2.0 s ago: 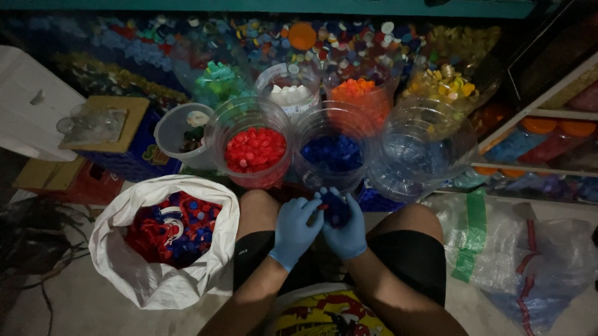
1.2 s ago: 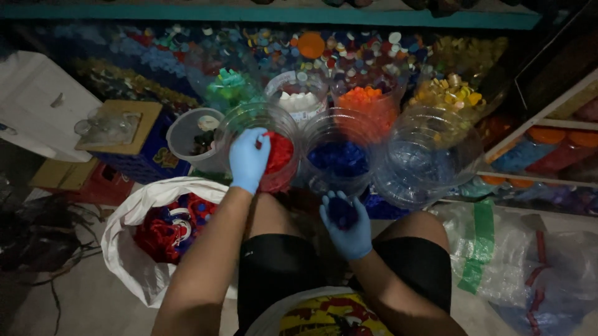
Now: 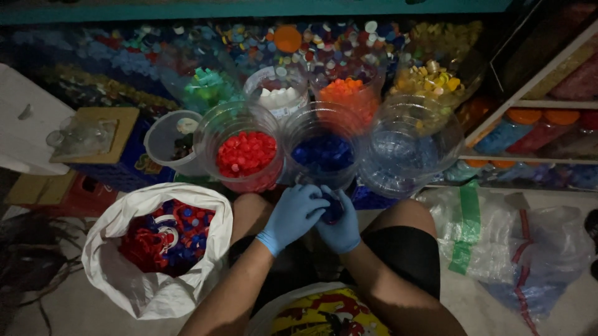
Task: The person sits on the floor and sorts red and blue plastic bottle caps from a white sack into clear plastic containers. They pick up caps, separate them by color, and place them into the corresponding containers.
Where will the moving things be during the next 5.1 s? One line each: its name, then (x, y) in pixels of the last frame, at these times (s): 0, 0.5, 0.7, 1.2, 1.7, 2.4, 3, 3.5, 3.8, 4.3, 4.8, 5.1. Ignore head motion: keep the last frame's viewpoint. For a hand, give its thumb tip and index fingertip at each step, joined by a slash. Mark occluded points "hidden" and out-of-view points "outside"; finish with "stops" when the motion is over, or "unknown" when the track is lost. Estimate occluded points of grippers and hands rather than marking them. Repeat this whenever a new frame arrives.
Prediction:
blue bottle cap: hidden (313, 156) (318, 132) hidden hidden hidden hidden hidden hidden hidden hidden hidden
blue bottle cap: hidden hidden hidden hidden hidden (312, 148) (314, 132) hidden hidden hidden hidden hidden
left hand: (327, 202)/(326, 202) (324, 152)/(323, 149) (323, 131)/(324, 128) (327, 178)/(326, 171) (319, 202)/(317, 202) (315, 147)/(319, 143) (319, 131)/(318, 126) (334, 214)/(334, 204) (333, 216)/(327, 213) (333, 208)/(327, 206) (320, 127)/(319, 124) (320, 127)/(321, 122)

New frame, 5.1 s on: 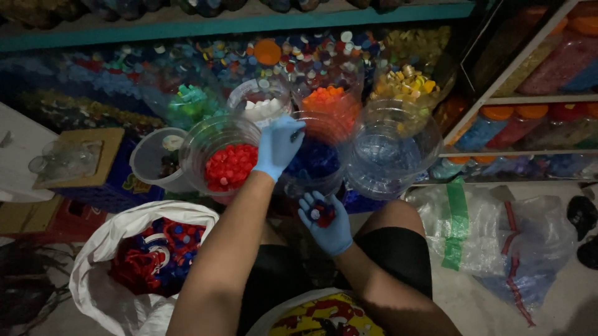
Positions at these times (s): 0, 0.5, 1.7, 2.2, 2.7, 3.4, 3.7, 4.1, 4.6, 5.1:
few blue and red bottle caps: hidden hidden (290, 167) (283, 138) (279, 139) (293, 140) (273, 133) (247, 146) hidden hidden
left hand: (304, 135)/(304, 130) (311, 202)/(311, 197) (306, 172)/(299, 160) (292, 140)/(287, 134) (290, 137)/(284, 137) (307, 141)/(297, 135) (286, 138)/(277, 131) (259, 150)/(250, 140) (231, 152)/(219, 140) (298, 184)/(297, 172)
right hand: (331, 191)/(316, 190) (329, 191)/(317, 191) (333, 192)/(314, 191) (332, 192)/(314, 191) (331, 192)/(314, 191) (332, 192)/(315, 191) (330, 193)/(314, 192) (325, 193)/(309, 193) (324, 195)/(310, 195) (322, 192)/(303, 192)

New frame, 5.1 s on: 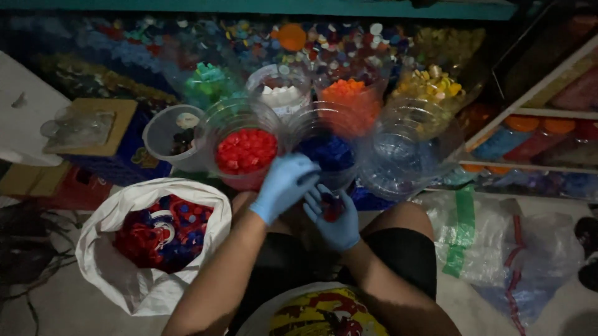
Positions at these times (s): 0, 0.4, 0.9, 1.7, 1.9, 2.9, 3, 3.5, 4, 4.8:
left hand: (318, 175)/(317, 163) (326, 200)/(326, 196) (326, 168)/(323, 164) (344, 174)/(337, 165) (345, 207)/(340, 193) (336, 211)/(332, 204) (337, 211)/(332, 205) (340, 213)/(338, 201) (276, 148)/(270, 136) (254, 131)/(243, 117)
right hand: (340, 186)/(319, 184) (340, 188)/(332, 192) (340, 184)/(321, 183) (344, 184)/(326, 183) (345, 189)/(334, 189) (340, 186)/(323, 187) (340, 187)/(322, 188) (342, 186)/(323, 188) (340, 187)/(319, 187) (336, 187)/(316, 187)

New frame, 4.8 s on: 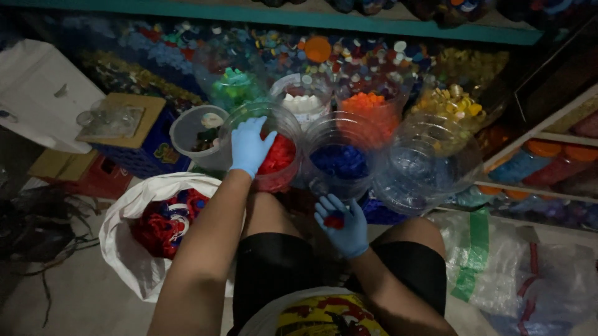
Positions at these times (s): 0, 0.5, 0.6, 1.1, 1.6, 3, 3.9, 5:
handful of blue and red bottle caps: (335, 220) (340, 219) (342, 221) (340, 221) (341, 220) (336, 225) (335, 224) (264, 130)
blue bottle cap: hidden hidden hidden (340, 170) (342, 143) hidden hidden hidden
left hand: (276, 133)/(266, 118) (341, 213)/(344, 210) (342, 217)/(344, 215) (351, 169)/(349, 166) (350, 144)/(349, 139) (279, 153)/(276, 139) (329, 217)/(334, 204) (267, 137)/(265, 124)
right hand: (351, 194)/(330, 193) (357, 194)/(335, 191) (361, 193)/(343, 191) (359, 190)/(336, 189) (362, 192)/(339, 192) (348, 197)/(326, 197) stops

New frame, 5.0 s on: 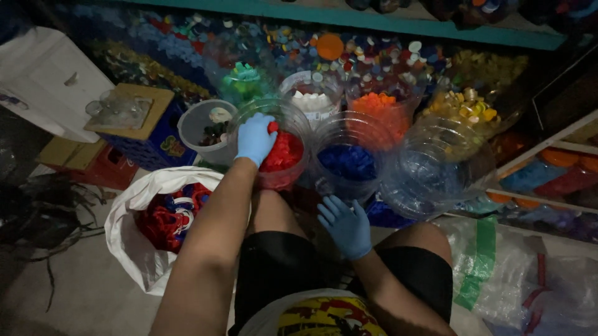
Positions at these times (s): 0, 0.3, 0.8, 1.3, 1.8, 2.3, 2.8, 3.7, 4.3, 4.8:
handful of mostly red caps and rings: hidden hidden hidden hidden hidden hidden (184, 207) (181, 223) (186, 222) (185, 212)
left hand: (276, 134)/(274, 121) (276, 131)/(270, 114) (221, 191)/(214, 182) (219, 240)/(212, 235) (184, 198)/(179, 192) (205, 183)/(203, 185) (166, 205)/(172, 201) (170, 219)/(176, 216) (178, 222)/(184, 214) (166, 212)/(173, 206)
right hand: (354, 197)/(332, 194) (351, 198)/(331, 196) (342, 199)/(325, 199) (305, 223)/(294, 210) (198, 199)/(206, 194) (206, 190)/(210, 190) (185, 190)/(179, 187) (175, 220)/(159, 217) (182, 212)/(170, 206) (188, 214)/(185, 192)

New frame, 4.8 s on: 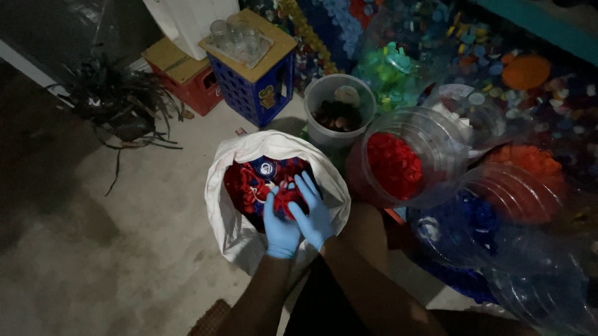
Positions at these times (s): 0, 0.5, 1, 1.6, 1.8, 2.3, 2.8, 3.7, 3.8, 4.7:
handful of mostly red caps and rings: (288, 200) (312, 197) (338, 215) (460, 277) (499, 303) (500, 316) (472, 309) (461, 300) (461, 301) (464, 305)
red bottle cap: hidden hidden hidden hidden hidden hidden (433, 225) (418, 135) (416, 137) hidden
left hand: (269, 190)/(278, 186) (308, 194)/(311, 185) (339, 216)/(341, 200) (466, 303)/(480, 280) (509, 328)/(521, 301) (511, 331)/(512, 293) (441, 231)/(450, 211) (420, 144)/(417, 132) (419, 145)/(419, 127) (475, 316)/(487, 303)
right hand: (291, 204)/(296, 178) (312, 203)/(321, 185) (355, 204)/(336, 197) (475, 275)/(456, 251) (508, 302)/(488, 271) (509, 315)/(495, 287) (513, 328)/(484, 285) (501, 319)/(471, 281) (500, 318)/(471, 280) (499, 317)/(474, 286)

